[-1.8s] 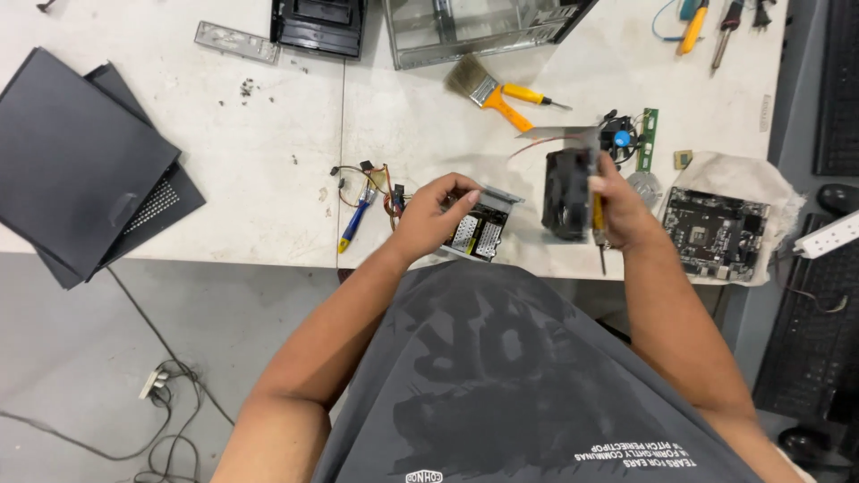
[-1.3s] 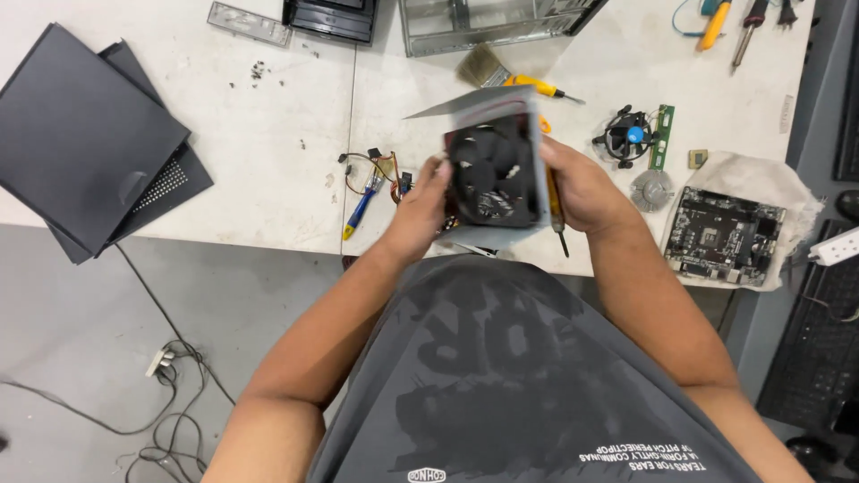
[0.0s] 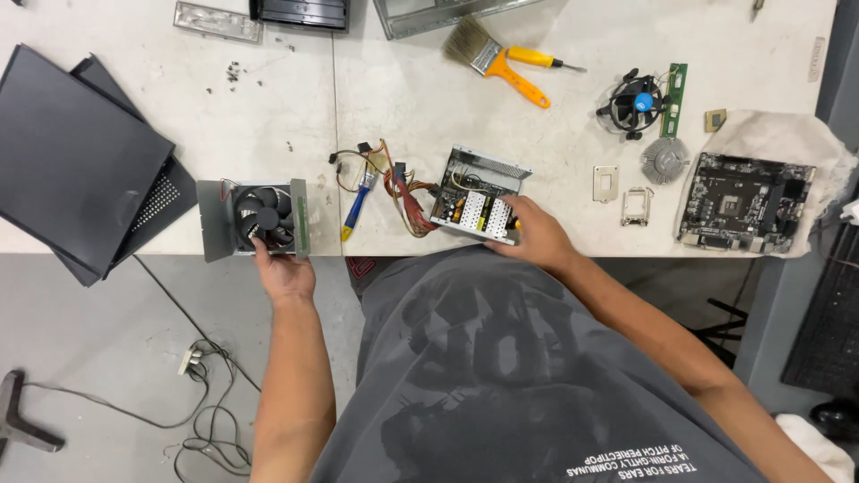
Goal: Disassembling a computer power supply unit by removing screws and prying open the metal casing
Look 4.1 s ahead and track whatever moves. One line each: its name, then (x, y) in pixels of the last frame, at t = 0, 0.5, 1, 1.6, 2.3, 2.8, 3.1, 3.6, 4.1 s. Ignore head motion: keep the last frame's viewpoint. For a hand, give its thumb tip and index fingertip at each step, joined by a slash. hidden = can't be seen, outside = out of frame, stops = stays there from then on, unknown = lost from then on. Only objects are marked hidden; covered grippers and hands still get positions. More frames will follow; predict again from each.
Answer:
open power supply unit with wires: (479, 201) (494, 187) (515, 170) (553, 129) (559, 145) (614, 159) (607, 179) (557, 203) (499, 201)
yellow-handled screwdriver: (517, 224) (553, 230) (562, 233) (564, 227) (593, 229) (641, 248) (612, 238) (571, 223) (534, 210)
left hand: (254, 236)/(263, 226) (260, 235)/(270, 222) (263, 238)/(265, 229) (258, 230)/(253, 229) (261, 238)/(264, 245) (311, 221)/(309, 217) (463, 200)/(464, 188) (371, 152)/(370, 146) (282, 149)/(278, 153)
right hand: (490, 243)/(501, 196) (525, 199)/(516, 202) (589, 168)/(533, 153) (577, 141)/(525, 126) (631, 165)/(581, 131) (683, 198)/(647, 146) (679, 232)/(641, 186) (592, 236)/(581, 211) (506, 235)/(521, 191)

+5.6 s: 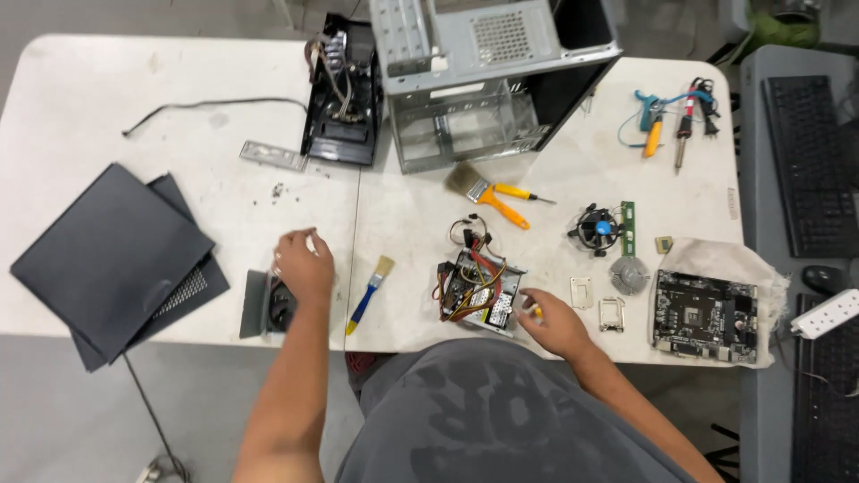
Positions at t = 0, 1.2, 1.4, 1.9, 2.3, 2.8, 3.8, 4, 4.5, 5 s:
yellow-handled screwdriver: (536, 311) (513, 317) (514, 315) hidden hidden hidden (560, 312) (558, 310) (551, 300) (543, 294)
left hand: (318, 242)/(317, 237) (461, 317)/(452, 306) (455, 319)/(451, 309) (473, 320)/(460, 308) (443, 286)/(434, 280) (428, 282)/(424, 289) (481, 304)/(484, 318) (498, 330)/(499, 291) (496, 340)/(509, 297) (495, 340)/(508, 297)
right hand: (515, 314)/(521, 290) (496, 337)/(504, 292) (494, 336)/(503, 291) (494, 335)/(503, 293) (493, 338)/(502, 295) (494, 339)/(501, 294) (561, 286)/(552, 287) (558, 292)/(554, 292) (551, 291)/(555, 295) (541, 286)/(545, 291)

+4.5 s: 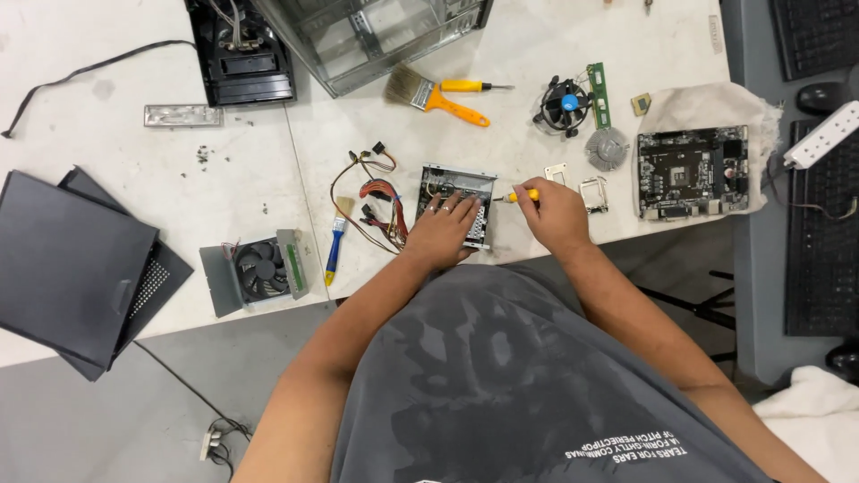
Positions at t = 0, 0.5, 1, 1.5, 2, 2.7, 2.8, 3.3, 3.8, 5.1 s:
yellow-handled screwdriver: (519, 196) (510, 192) (505, 193) (500, 193) (500, 193) (498, 193) (497, 191) (497, 189) (496, 186) hidden
left hand: (474, 252)/(478, 204) (472, 252)/(477, 204) (472, 250)/(477, 203) (470, 250)/(476, 204) (471, 250)/(477, 204) (472, 249)/(476, 203) (472, 249)/(477, 204) (474, 250)/(475, 202) (493, 255)/(487, 193) (411, 211)/(409, 208)
right hand: (517, 187)/(523, 190) (505, 184)/(512, 188) (502, 188)/(512, 191) (503, 184)/(518, 195) (505, 184)/(518, 193) (498, 198)/(504, 191) (496, 199)/(500, 190) (480, 188)/(506, 185) (493, 189)/(498, 181) (489, 186)/(495, 172)

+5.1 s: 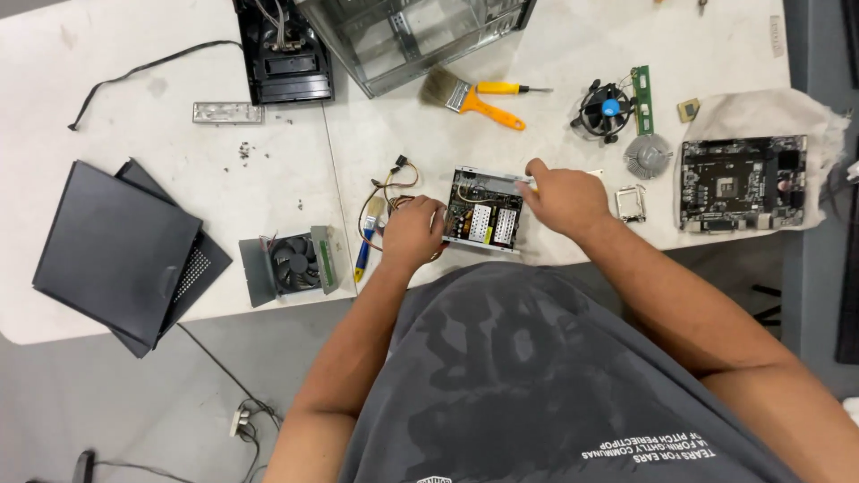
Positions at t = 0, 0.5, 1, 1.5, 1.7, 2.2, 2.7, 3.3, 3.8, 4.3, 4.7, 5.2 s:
yellow-handled screwdriver: hidden hidden (536, 190) (532, 196) (532, 196) (534, 196) (548, 198) (599, 212) (601, 228) (598, 229) (594, 229) (589, 204)
left hand: (444, 213)/(442, 210) (488, 211)/(488, 203) (507, 227)/(504, 201) (502, 216)/(501, 200) (501, 217)/(502, 202) (503, 218)/(501, 205) (502, 212)/(502, 205) (519, 203)/(515, 211) (521, 202)/(519, 208) (520, 203)/(519, 208) (527, 209)/(525, 212) (289, 171)/(287, 174)
right hand: (526, 192)/(532, 178) (527, 197)/(525, 184) (531, 197)/(538, 180) (535, 200)/(530, 180) (533, 192)/(538, 170) (539, 203)/(530, 184) (543, 201)/(544, 198) (600, 211)/(599, 206) (606, 226)/(604, 222) (604, 226)/(602, 225) (604, 226)/(599, 225) (606, 200)/(600, 202)

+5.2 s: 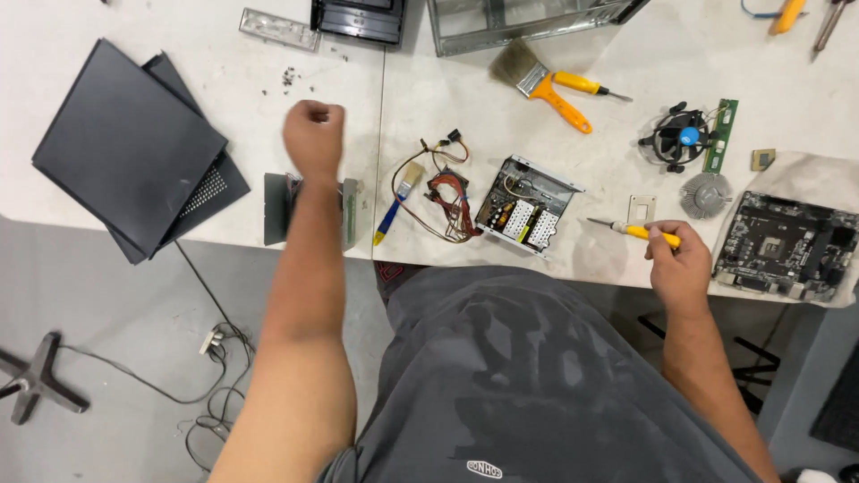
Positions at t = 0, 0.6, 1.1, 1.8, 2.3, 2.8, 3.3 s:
yellow-handled screwdriver: (636, 231) (625, 237) (638, 234) (549, 195) (515, 167) stops
left hand: (337, 115)/(334, 117) (370, 142)/(368, 139) (319, 121)/(320, 117) (501, 252)/(499, 210) (494, 247)/(484, 201) stops
right hand: (655, 232)/(648, 231) (645, 233)/(638, 231) (658, 229)/(650, 227) (546, 188)/(550, 183) (502, 159)/(513, 161) stops

